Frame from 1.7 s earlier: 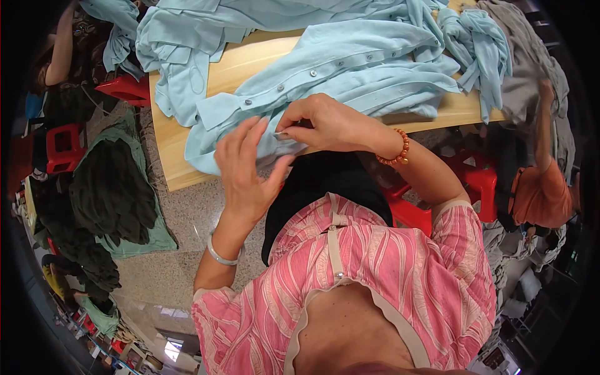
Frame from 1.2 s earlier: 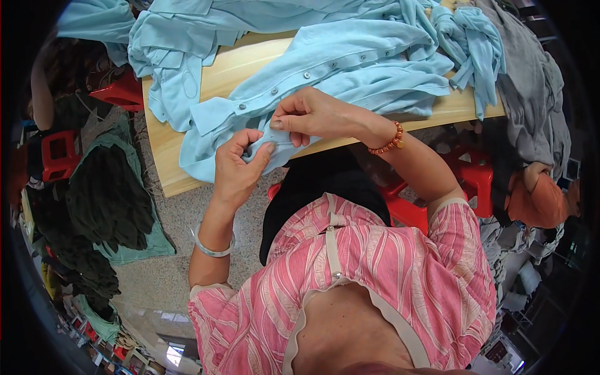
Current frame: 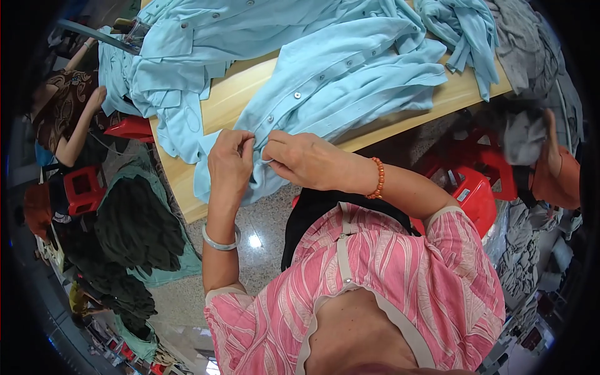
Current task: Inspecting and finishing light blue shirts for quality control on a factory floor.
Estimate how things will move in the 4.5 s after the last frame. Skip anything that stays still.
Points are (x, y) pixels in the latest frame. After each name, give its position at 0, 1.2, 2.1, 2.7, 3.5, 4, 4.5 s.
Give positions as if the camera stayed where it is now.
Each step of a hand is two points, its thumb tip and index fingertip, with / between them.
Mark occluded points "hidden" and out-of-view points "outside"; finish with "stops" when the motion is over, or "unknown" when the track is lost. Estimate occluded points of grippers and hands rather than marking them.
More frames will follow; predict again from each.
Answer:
left hand: (251, 140)/(248, 139) (254, 145)/(257, 147) (257, 150)/(258, 147) (246, 150)/(246, 147) (288, 147)/(283, 141) (278, 124)/(276, 123) (277, 129)/(274, 126)
right hand: (275, 166)/(272, 156) (268, 158)/(267, 147) (277, 152)/(276, 149) (299, 132)/(297, 125) (297, 143)/(297, 134) stops

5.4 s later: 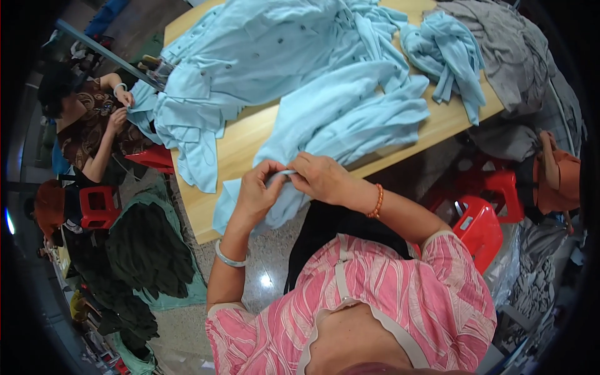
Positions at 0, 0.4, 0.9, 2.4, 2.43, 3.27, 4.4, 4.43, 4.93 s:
left hand: (285, 177)/(285, 173) (281, 174)/(283, 173) (278, 176)/(280, 175) (278, 163)/(278, 150) (277, 160)/(277, 147) (285, 155)/(281, 159) (279, 160)/(278, 161) (278, 162)/(278, 162) (294, 174)/(291, 168)
right hand: (295, 178)/(294, 169) (297, 175)/(297, 172) (295, 178)/(292, 172) (302, 169)/(300, 163) (301, 169)/(299, 163) (294, 164)/(297, 157) (286, 168)/(291, 164) (284, 168)/(289, 164) (303, 169)/(304, 167)

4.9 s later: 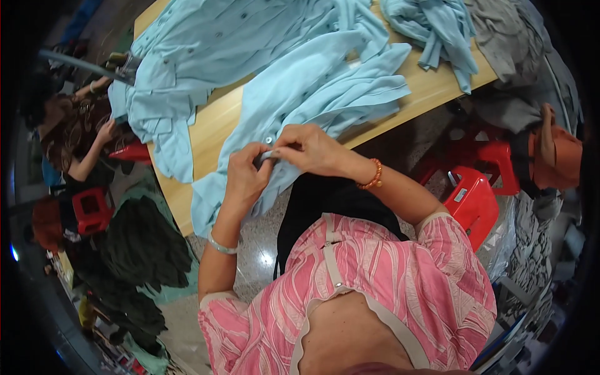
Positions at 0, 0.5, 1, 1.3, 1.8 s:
light blue button-up shirt: (298, 111) (299, 116) (290, 115) (290, 124) (288, 119)
left hand: (271, 157)/(267, 150) (274, 165)/(272, 163) (275, 161)/(272, 157) (282, 136)/(280, 132) (288, 135)/(283, 131)
right hand: (278, 152)/(279, 149) (278, 156)/(282, 158) (286, 147)/(288, 144) (295, 147)/(297, 144) (295, 143)/(293, 139)

